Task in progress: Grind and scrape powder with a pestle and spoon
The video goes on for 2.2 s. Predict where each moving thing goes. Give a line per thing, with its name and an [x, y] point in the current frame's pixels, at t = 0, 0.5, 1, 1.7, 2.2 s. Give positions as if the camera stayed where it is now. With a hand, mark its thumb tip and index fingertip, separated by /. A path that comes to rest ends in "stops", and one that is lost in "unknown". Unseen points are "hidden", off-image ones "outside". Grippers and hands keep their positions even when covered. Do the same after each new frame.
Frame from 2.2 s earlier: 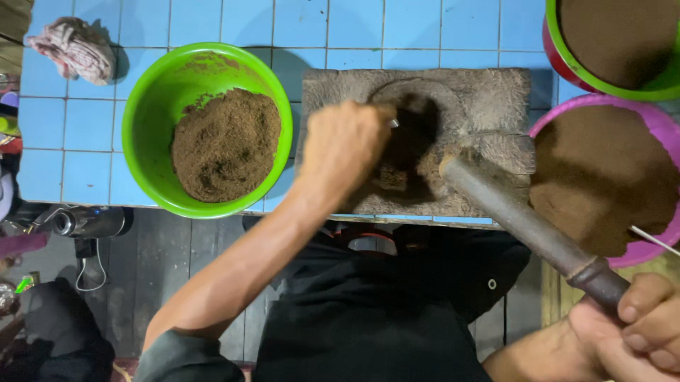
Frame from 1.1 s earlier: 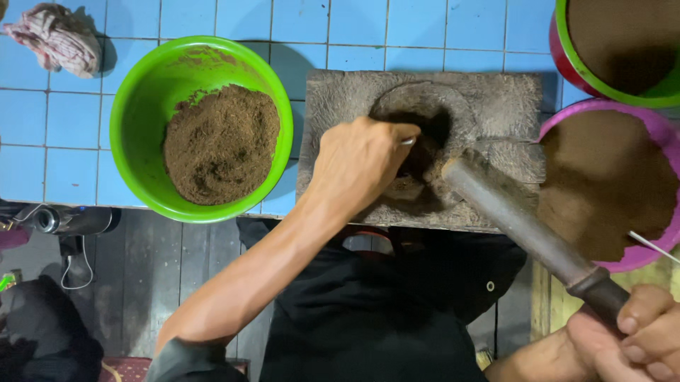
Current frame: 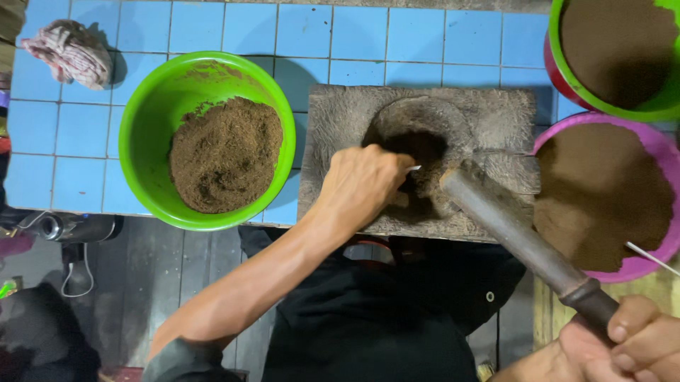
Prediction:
small metal spoon: [412, 169] [441, 143] [408, 174] [411, 152] [393, 156]
left hand: [390, 175]/[391, 183] [418, 135]/[421, 148] [403, 169]/[406, 175] [392, 151]/[396, 160] [386, 157]/[401, 150]
right hand: [642, 358]/outside outside [649, 375]/[638, 378] outside outside

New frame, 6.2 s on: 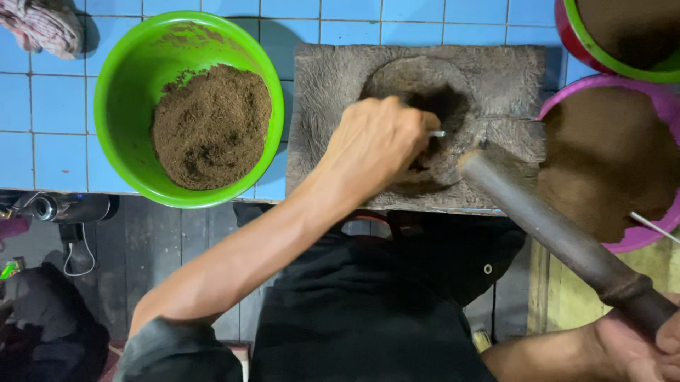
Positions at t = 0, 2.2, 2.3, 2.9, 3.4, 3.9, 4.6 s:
dark wooden pestle: [575, 247] [562, 212] [506, 180] [445, 139] [451, 129] [433, 121] [524, 208]
small metal spoon: [435, 134] [365, 117] [365, 109] [353, 94] [353, 94] [351, 91] [359, 98]
left hand: [406, 124]/[415, 143] [363, 122]/[372, 106] [359, 117]/[369, 102] [349, 100]/[359, 87] [347, 96]/[358, 85] [344, 96]/[355, 83] [354, 105]/[369, 85]
right hand: outside/[675, 364] outside/[658, 315] [574, 210]/[569, 245] [497, 109]/[494, 126] [520, 92]/[495, 118] [465, 77]/[475, 106] [598, 291]/[602, 285]

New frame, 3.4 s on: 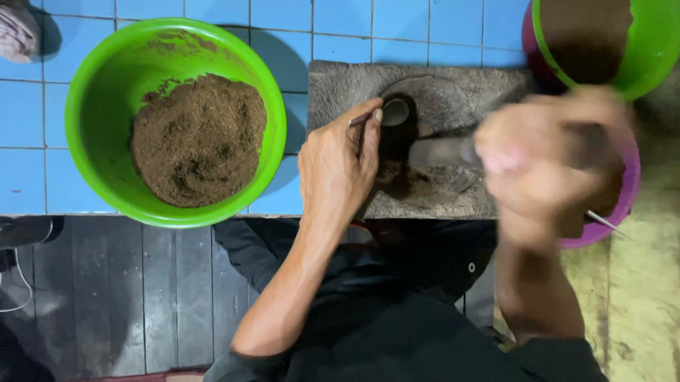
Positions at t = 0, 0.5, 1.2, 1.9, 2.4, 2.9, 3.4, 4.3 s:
dark wooden pestle: [491, 151] [475, 143] [542, 219] [544, 238] [541, 238] [542, 239] [543, 237] [493, 173]
small metal spoon: [379, 114] [376, 110] [381, 117] [439, 150] [406, 136] [420, 117] [415, 173] [373, 131]
left hand: [376, 116]/[382, 104] [372, 116]/[378, 102] [379, 124]/[389, 104] [413, 160]/[415, 170] [394, 142]/[396, 149] [405, 113]/[409, 129] [397, 169]/[398, 180] [368, 140]/[377, 115]
right hand: [557, 120]/[536, 143] [512, 106]/[514, 131] [623, 290]/[610, 282] [660, 310]/[615, 328] [647, 317]/[627, 336] [657, 327]/[633, 345] [660, 329]/[629, 341] [552, 164]/[533, 199]

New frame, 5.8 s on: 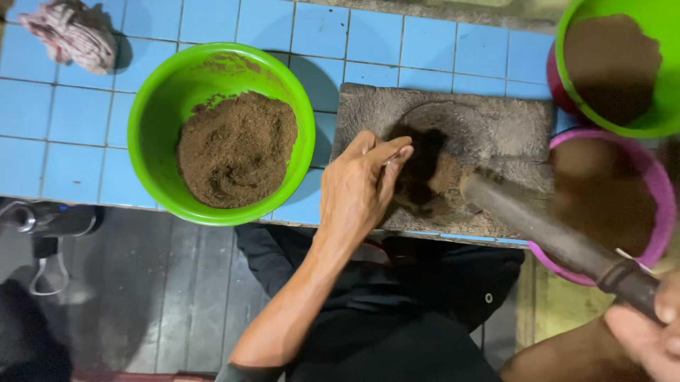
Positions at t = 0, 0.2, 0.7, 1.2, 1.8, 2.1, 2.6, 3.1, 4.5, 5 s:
dark wooden pestle: hidden [559, 256] [559, 257] [561, 260] [558, 263] [565, 262] [561, 259] [557, 232] [490, 160] [473, 173]
small metal spoon: [393, 159] [393, 153] [449, 133] [451, 181] [448, 181] [444, 166] [448, 175] [398, 152] [390, 138] [389, 145]
left hand: [404, 153]/[409, 140] [403, 150]/[404, 146] [451, 137]/[444, 145] [444, 178]/[454, 179] [428, 173]/[439, 177] [430, 165]/[431, 172] [422, 169]/[433, 178] [400, 153]/[411, 132] [395, 139]/[404, 127] [392, 142]/[402, 128]

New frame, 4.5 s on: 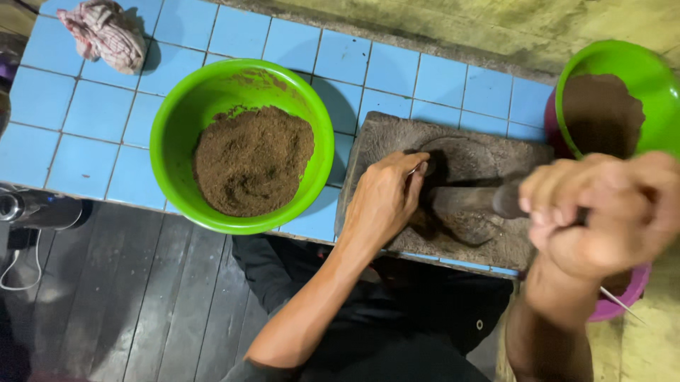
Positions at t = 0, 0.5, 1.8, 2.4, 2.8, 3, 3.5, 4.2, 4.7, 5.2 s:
dark wooden pestle: [517, 202] [500, 211] [548, 261] [551, 289] [540, 289] [544, 285] [551, 291] [546, 288] [524, 240] [509, 235]
small metal spoon: [415, 169] [415, 176] [418, 169] [464, 217] [471, 171] [462, 181] [470, 177] [459, 191] [420, 178] [416, 171]
left hand: [420, 171]/[429, 160] [418, 173]/[428, 161] [421, 173]/[431, 156] [451, 216]/[446, 228] [462, 170]/[456, 180] [444, 187]/[443, 201] [467, 171]/[454, 187] [437, 197]/[435, 205] [431, 176]/[432, 172] [424, 168]/[425, 171]
right hand: [598, 175]/[592, 194] [538, 193]/[535, 224] [560, 301]/[598, 327] [564, 321]/[603, 380] [562, 337]/outside [568, 331]/outside [579, 343]/outside [568, 342]/outside [576, 258]/[582, 265] [560, 242]/[546, 264]

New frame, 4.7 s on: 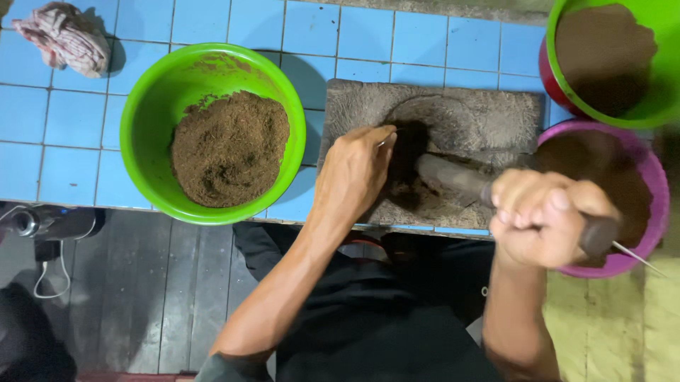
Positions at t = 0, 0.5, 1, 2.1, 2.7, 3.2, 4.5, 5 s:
dark wooden pestle: [497, 194] [469, 190] [507, 200] [552, 253] [549, 257] [547, 253] [546, 253] [544, 247]
small metal spoon: [382, 142] [375, 135] [372, 137] [429, 172] [427, 154] [441, 121] [425, 158] [430, 141]
left hand: [392, 138]/[396, 134] [382, 130]/[386, 134] [381, 131]/[387, 125] [410, 179]/[416, 184] [425, 156]/[408, 177] [435, 121]/[421, 145] [421, 155]/[406, 182] [420, 138]/[424, 151]
right hand: [553, 207]/[560, 214] [520, 191]/[510, 218] [523, 206]/[562, 248] [620, 319]/[640, 356] [605, 322]/[634, 355] [654, 332]/[632, 351] [622, 331]/[631, 363] [666, 352]/[636, 357]

